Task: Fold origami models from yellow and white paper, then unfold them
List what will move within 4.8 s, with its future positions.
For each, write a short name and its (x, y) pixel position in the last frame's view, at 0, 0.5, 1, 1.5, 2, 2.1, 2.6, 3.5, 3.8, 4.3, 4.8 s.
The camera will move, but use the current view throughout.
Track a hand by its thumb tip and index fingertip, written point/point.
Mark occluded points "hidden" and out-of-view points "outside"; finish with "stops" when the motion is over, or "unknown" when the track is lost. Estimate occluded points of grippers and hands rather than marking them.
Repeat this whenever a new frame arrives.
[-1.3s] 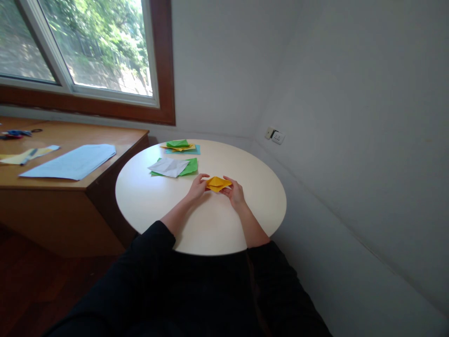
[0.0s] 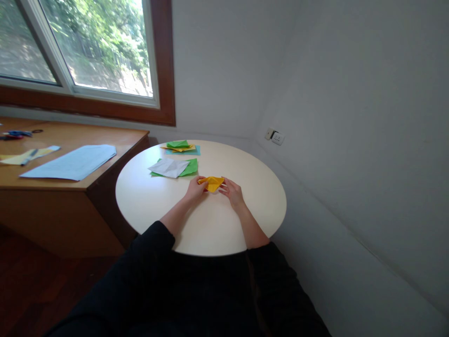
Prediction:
left hand: (209, 182)/(208, 180) (209, 183)/(207, 180) (211, 186)/(208, 179) (211, 185)/(208, 178) (209, 182)/(207, 178) (207, 181)/(206, 179) (202, 180)/(204, 178) (209, 186)/(212, 183) (210, 187)/(213, 185) stops
right hand: (225, 179)/(221, 178) (224, 181)/(223, 179) (224, 183)/(224, 183) (224, 184)/(224, 183) (231, 181)/(232, 181) (231, 181)/(232, 180) (218, 189)/(215, 186) (216, 191)/(211, 183) (216, 189)/(212, 186) (216, 189)/(212, 187) (213, 190)/(214, 189)

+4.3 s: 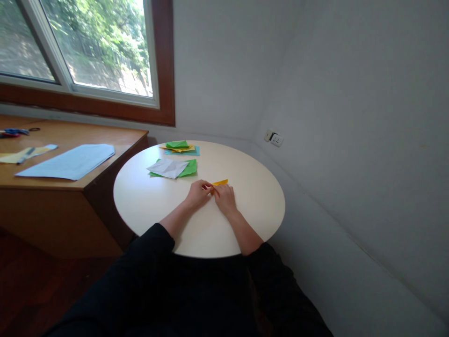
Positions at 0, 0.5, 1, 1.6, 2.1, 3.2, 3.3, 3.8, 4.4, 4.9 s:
yellow origami boat: (220, 184) (218, 186) (218, 182) (236, 179) (239, 177) stops
creased white paper square: (168, 168) (168, 168) (168, 168) (168, 168) (168, 168) (171, 160) (181, 149) (213, 181) (208, 187) (209, 185)
left hand: (211, 188)/(211, 188) (211, 188)/(211, 189) (212, 188)/(213, 187) (203, 187)/(208, 185) (201, 185)/(205, 183) (177, 176)/(173, 164) (180, 173)/(178, 160) (190, 170)/(196, 167) (191, 172)/(188, 167) (204, 180)/(205, 181)
right hand: (215, 190)/(211, 188) (212, 191)/(213, 190) (217, 189)/(217, 190) (238, 186)/(241, 179) (229, 190)/(231, 183) (230, 190)/(238, 177) (230, 190)/(238, 175) (219, 182)/(230, 171) (219, 186)/(219, 185) (221, 184)/(220, 185)

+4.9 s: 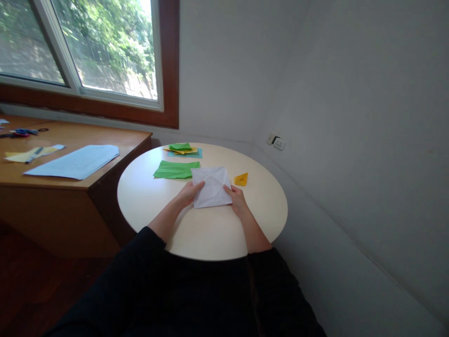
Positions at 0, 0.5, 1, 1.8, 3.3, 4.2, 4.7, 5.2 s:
creased white paper square: (211, 187) (204, 177) (159, 167) hidden (172, 171) stops
green paper sheet: (175, 169) (175, 169) (175, 169) (184, 177) (212, 181) (215, 183) (210, 194) (210, 194)
left hand: (206, 182)/(207, 183) (196, 174)/(195, 173) (164, 176)/(164, 173) unknown
right hand: (223, 186)/(222, 187) (228, 184)/(229, 189) (210, 191)/(206, 178) (216, 198)/(209, 195) (245, 188)/(238, 182) (211, 183)/(206, 181) (215, 188)/(213, 181) (216, 188)/(214, 180)

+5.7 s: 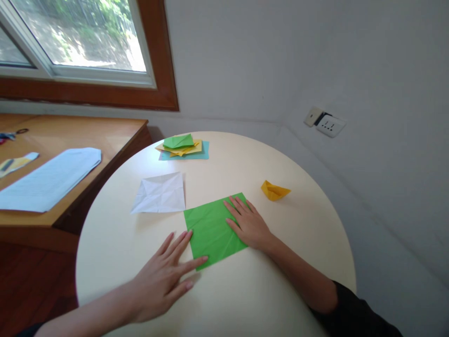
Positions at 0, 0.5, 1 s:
left hand: (189, 283)/(204, 255) (237, 231)/(225, 204) (224, 239)/(214, 211)

